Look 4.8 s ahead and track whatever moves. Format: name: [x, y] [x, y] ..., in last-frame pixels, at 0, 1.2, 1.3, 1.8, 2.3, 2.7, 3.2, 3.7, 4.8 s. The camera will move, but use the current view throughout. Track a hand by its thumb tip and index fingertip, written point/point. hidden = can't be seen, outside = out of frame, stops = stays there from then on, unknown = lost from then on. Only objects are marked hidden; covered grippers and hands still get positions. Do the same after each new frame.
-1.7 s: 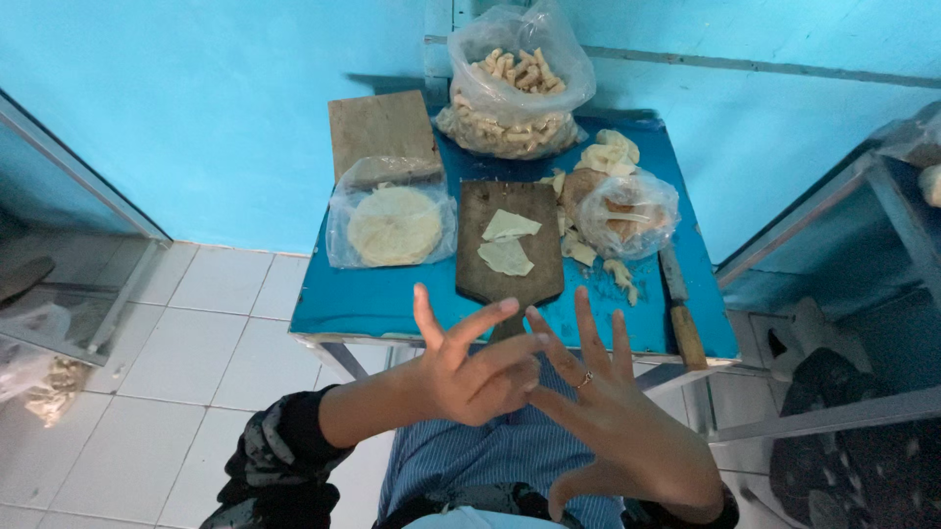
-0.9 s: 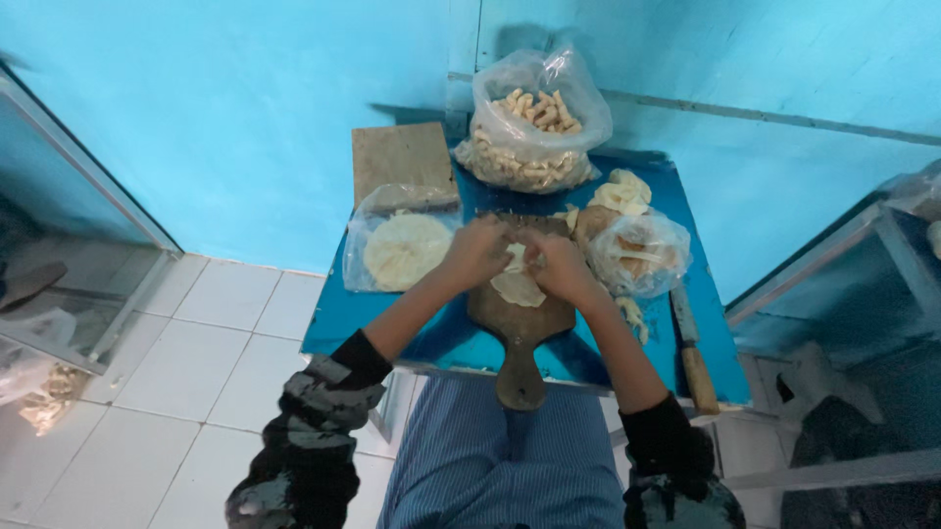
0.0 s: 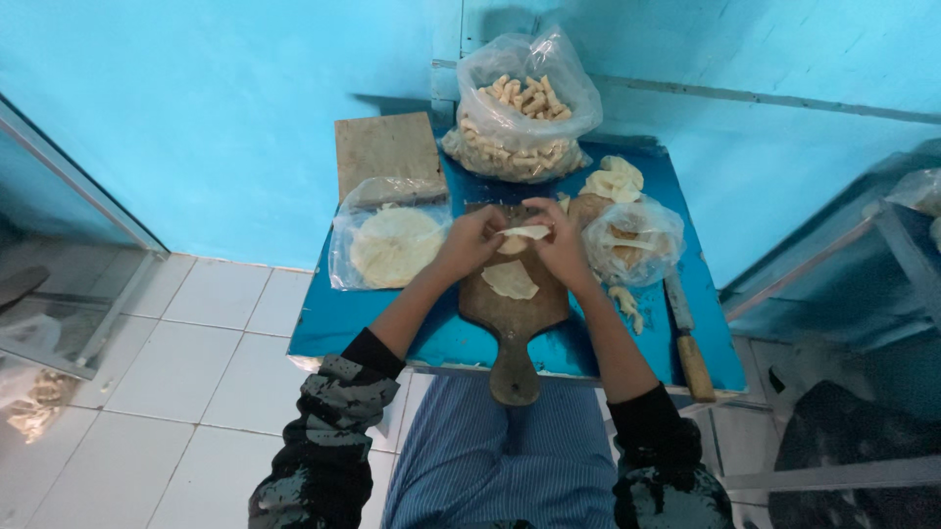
pale pastry wrapper piece: [510, 281] [510, 281] [510, 281] [510, 281] [510, 281] [510, 281] [510, 281] [510, 281] [526, 244]
pale pastry wrapper piece: [523, 232] [508, 280] [508, 280] [508, 280] [508, 280] [516, 269] [522, 235] [516, 233] hidden
left hand: [509, 233]/[505, 219] [512, 222]/[515, 207] [518, 220]/[521, 206] [508, 230]/[509, 207] [496, 240]/[493, 232] [518, 262]/[513, 257] [522, 233]/[522, 230] [508, 251]/[504, 223] [523, 260]/[520, 248]
right hand: [526, 234]/[523, 199] [531, 236]/[535, 200] [527, 233]/[533, 190] [529, 226]/[535, 193] [520, 270]/[512, 241] [525, 254]/[525, 226] [526, 245]/[534, 210] [523, 248]/[534, 212] [539, 252]/[551, 220]

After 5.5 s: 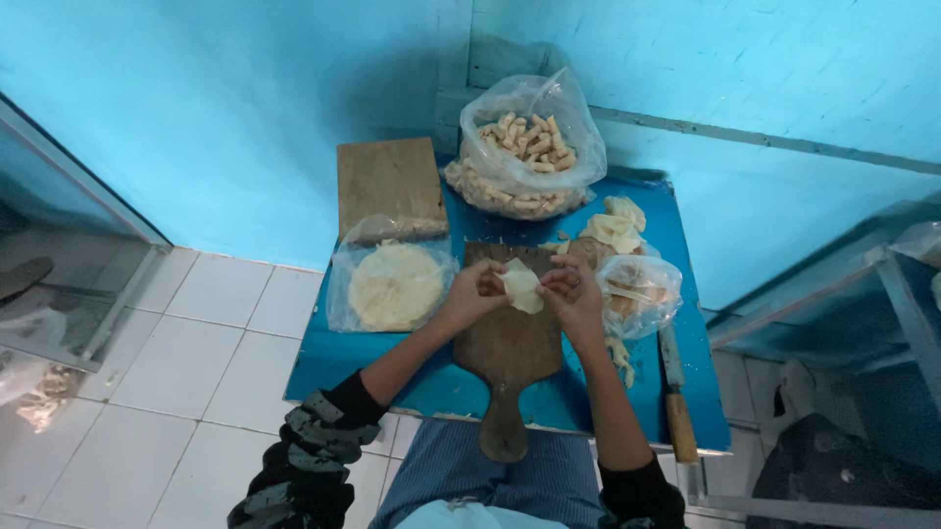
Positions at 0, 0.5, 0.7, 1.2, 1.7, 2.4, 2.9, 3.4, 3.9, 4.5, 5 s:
left hand: [511, 297]/[508, 271] [509, 289]/[513, 271] [517, 287]/[518, 291] [504, 272]/[518, 277] [506, 294]/[510, 277] [506, 305]/[508, 292] [509, 316]/[510, 309] [506, 333]/[508, 318] stops
right hand: [538, 291]/[554, 259] [536, 290]/[542, 260] [536, 292]/[540, 261] [526, 294]/[533, 260] [530, 294]/[543, 261] [600, 325]/[601, 310] [619, 372]/[607, 343] [551, 326]/[532, 299] [538, 311]/[518, 285] [544, 294]/[526, 263] [543, 290]/[525, 264]

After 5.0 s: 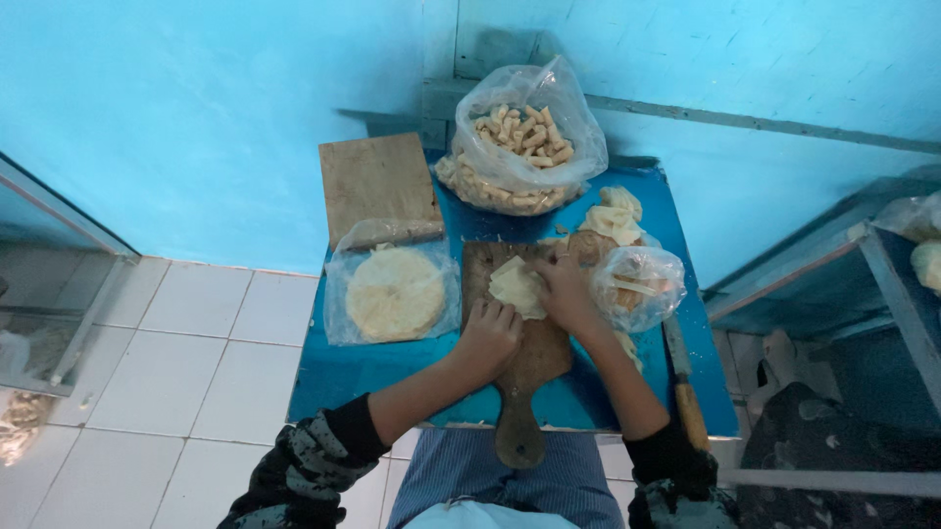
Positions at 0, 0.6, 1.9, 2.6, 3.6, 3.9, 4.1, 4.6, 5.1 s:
small white plastic spoon: [634, 287] [634, 287] [661, 297] [552, 301] [541, 305] [577, 291] [670, 298] [628, 292] [628, 292]
left hand: [515, 335]/[510, 318] [511, 334]/[509, 322] [501, 328]/[508, 312] [493, 315]/[497, 300] [503, 304]/[502, 291] [507, 300]/[505, 289] [505, 296]/[507, 287] [512, 306]/[513, 297] [515, 309]/[517, 300]
right hand: [543, 286]/[524, 261] [660, 278]/[676, 253] [686, 301]/[727, 295] [581, 299]/[611, 284] [571, 327]/[570, 315] [600, 317]/[603, 312] [689, 311]/[726, 314] [553, 313]/[564, 299] [538, 303]/[544, 270]

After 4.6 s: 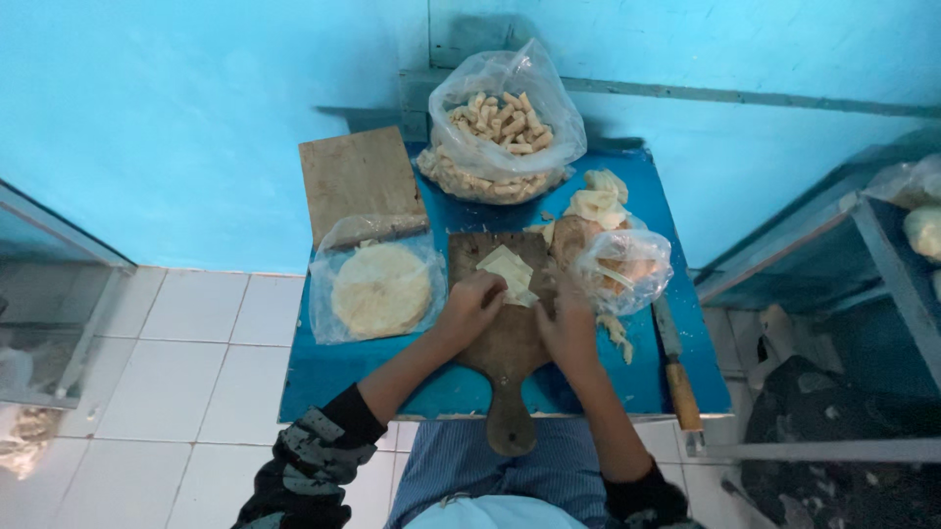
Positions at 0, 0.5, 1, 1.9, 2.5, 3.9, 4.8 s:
left hand: [501, 296]/[501, 287] [503, 299]/[505, 290] [502, 300]/[503, 291] [503, 296]/[502, 288] [497, 281]/[499, 278] [494, 283]/[496, 274] [504, 271]/[495, 244]
right hand: [542, 300]/[552, 286] [526, 292]/[530, 258] [520, 310]/[519, 264] [514, 294]/[511, 254] [514, 283]/[509, 239] [512, 279]/[506, 246] [517, 267]/[528, 231]

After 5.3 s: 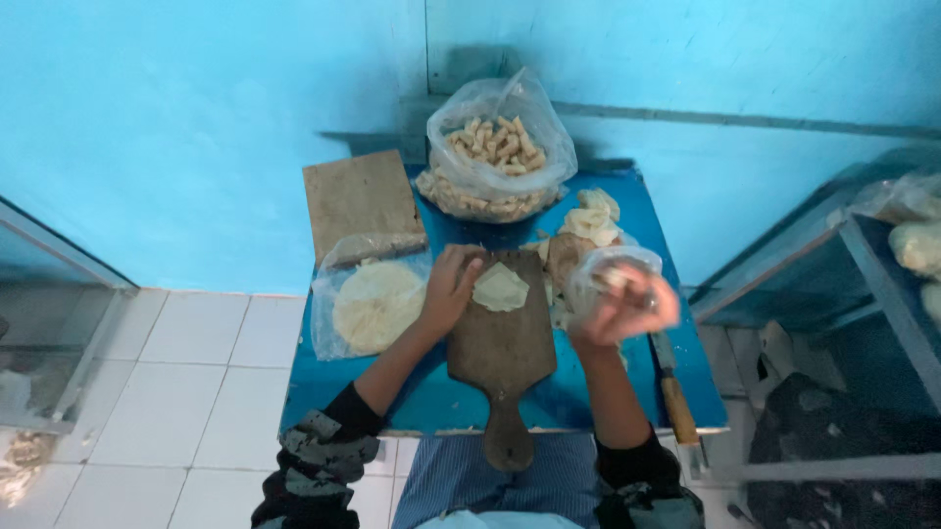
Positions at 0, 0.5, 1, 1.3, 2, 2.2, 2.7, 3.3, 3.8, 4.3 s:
small white plastic spoon: [606, 290] [606, 290] [608, 287] [609, 286] [622, 289] [645, 296] [556, 306] [512, 299] [553, 288] [617, 287]
left hand: [479, 261]/[480, 251] [486, 283]/[469, 271] [490, 308]/[476, 286] [491, 301]/[481, 286] [483, 295]/[477, 284] [479, 297]/[476, 280] [476, 303]/[472, 280] [479, 295]/[475, 281] [481, 294]/[482, 283] [492, 306]/[487, 296]
right hand: [622, 274]/[654, 277] [612, 258]/[625, 234] [613, 296]/[631, 280] [618, 285]/[630, 270] [637, 287]/[664, 278] [667, 297]/[696, 292] [590, 305]/[614, 290] [535, 309]/[544, 304] [583, 300]/[603, 296] [631, 298]/[654, 278]

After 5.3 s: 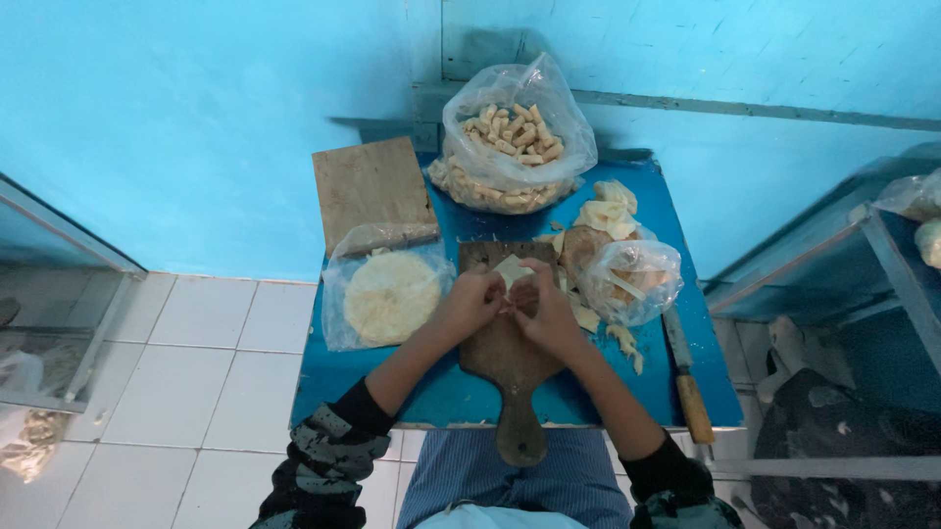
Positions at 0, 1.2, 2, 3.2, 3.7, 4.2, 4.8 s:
pale pastry wrapper piece: [512, 275] [506, 281] [512, 278] [510, 271] [516, 272] [511, 274] [618, 267]
left hand: [503, 300]/[500, 291] [494, 299]/[496, 296] [498, 305]/[500, 301] [494, 300]/[494, 291] [490, 294]/[492, 282] [492, 282]/[492, 258] [506, 275]/[490, 245]
right hand: [512, 312]/[520, 265] [517, 303]/[514, 260] [511, 310]/[507, 279] [516, 303]/[494, 268] [514, 292]/[499, 255] [511, 275]/[519, 243] [609, 272]/[658, 274]

